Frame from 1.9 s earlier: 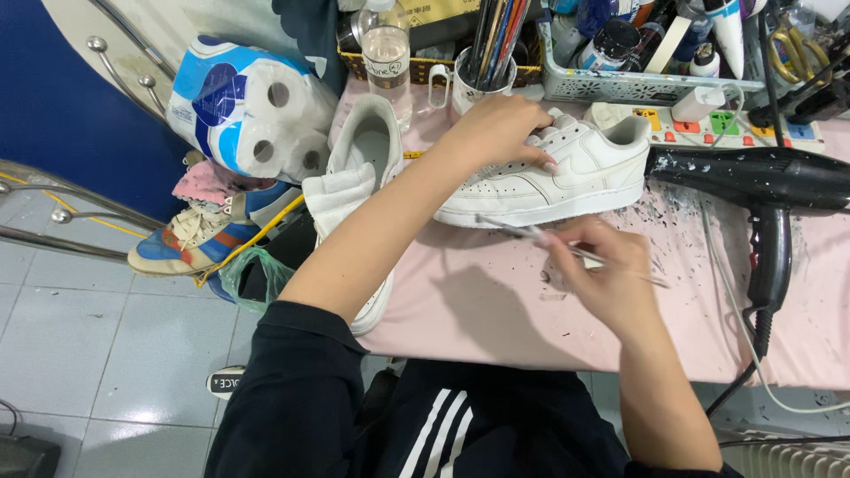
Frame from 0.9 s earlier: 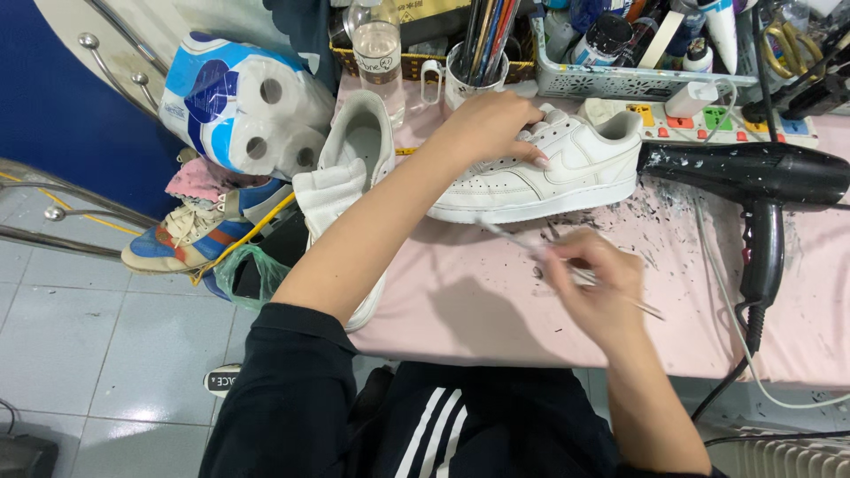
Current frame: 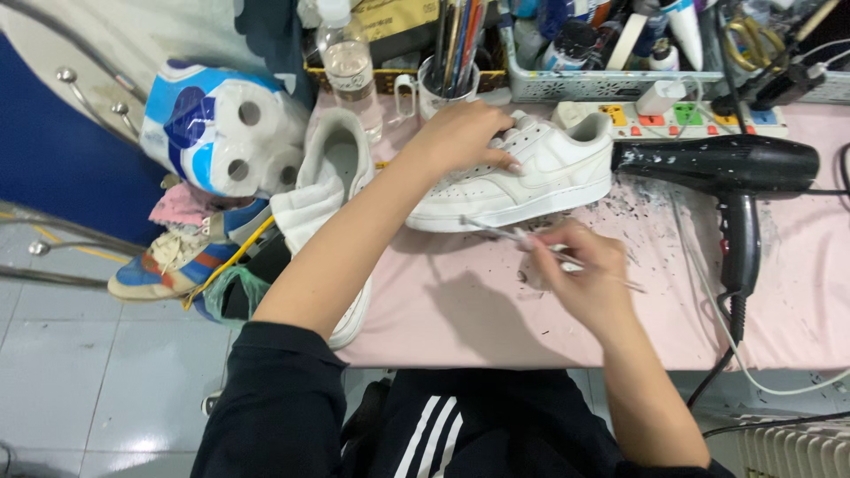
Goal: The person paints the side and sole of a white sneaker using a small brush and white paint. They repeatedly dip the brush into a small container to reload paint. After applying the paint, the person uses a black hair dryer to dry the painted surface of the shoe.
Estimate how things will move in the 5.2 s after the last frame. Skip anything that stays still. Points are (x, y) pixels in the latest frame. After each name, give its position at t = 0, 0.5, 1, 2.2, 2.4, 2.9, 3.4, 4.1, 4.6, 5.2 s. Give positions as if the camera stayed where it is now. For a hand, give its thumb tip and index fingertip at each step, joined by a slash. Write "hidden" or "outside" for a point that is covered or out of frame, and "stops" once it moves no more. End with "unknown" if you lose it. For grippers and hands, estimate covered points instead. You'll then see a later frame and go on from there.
white sneaker: (522, 177) (512, 188) (508, 184) (509, 217) (512, 221) (503, 221) stops
small thin paintbrush: (551, 254) (837, 276) (707, 302) stops
black hair dryer: (730, 170) (730, 170) (730, 170) outside outside (760, 14) (788, 122) (766, 196) (775, 161) (789, 201)
left hand: (513, 175)/(502, 137) (533, 150)/(560, 119) (554, 144)/(540, 120) (468, 155)/(477, 164) (471, 161)/(475, 148) (465, 160)/(472, 153) (459, 159)/(465, 151) (455, 156)/(465, 155) (454, 157)/(464, 155) (460, 163)/(467, 160)
right hand: (530, 245)/(536, 244) (756, 232)/(744, 242) (651, 264)/(641, 242) (833, 122)/outside (813, 105)/outside (814, 115)/outside (814, 212)/outside (774, 247)/(817, 222) (779, 231)/(829, 205) (779, 250)/(817, 216)

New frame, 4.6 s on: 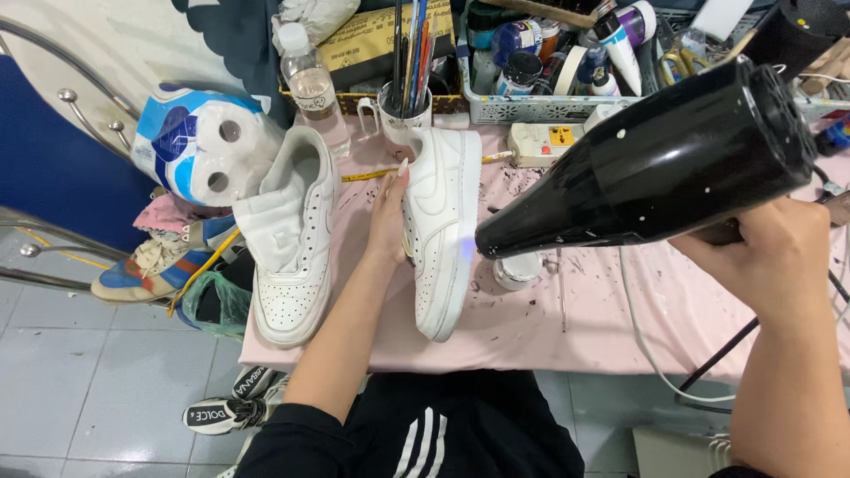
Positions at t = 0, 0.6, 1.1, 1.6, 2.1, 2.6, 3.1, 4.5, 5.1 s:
black hair dryer: (657, 166) (662, 198) (676, 170) (670, 151) (689, 118) (676, 129) (648, 171) (662, 84) (698, 139)
right hand: (670, 227)/(702, 202) (662, 242)/(684, 211) (674, 212)/(699, 191) (672, 204)/(696, 187) (697, 168)/(716, 149) (668, 184)/(703, 164) (668, 225)/(693, 203) (681, 157)/(702, 113) (701, 212)/(731, 194)

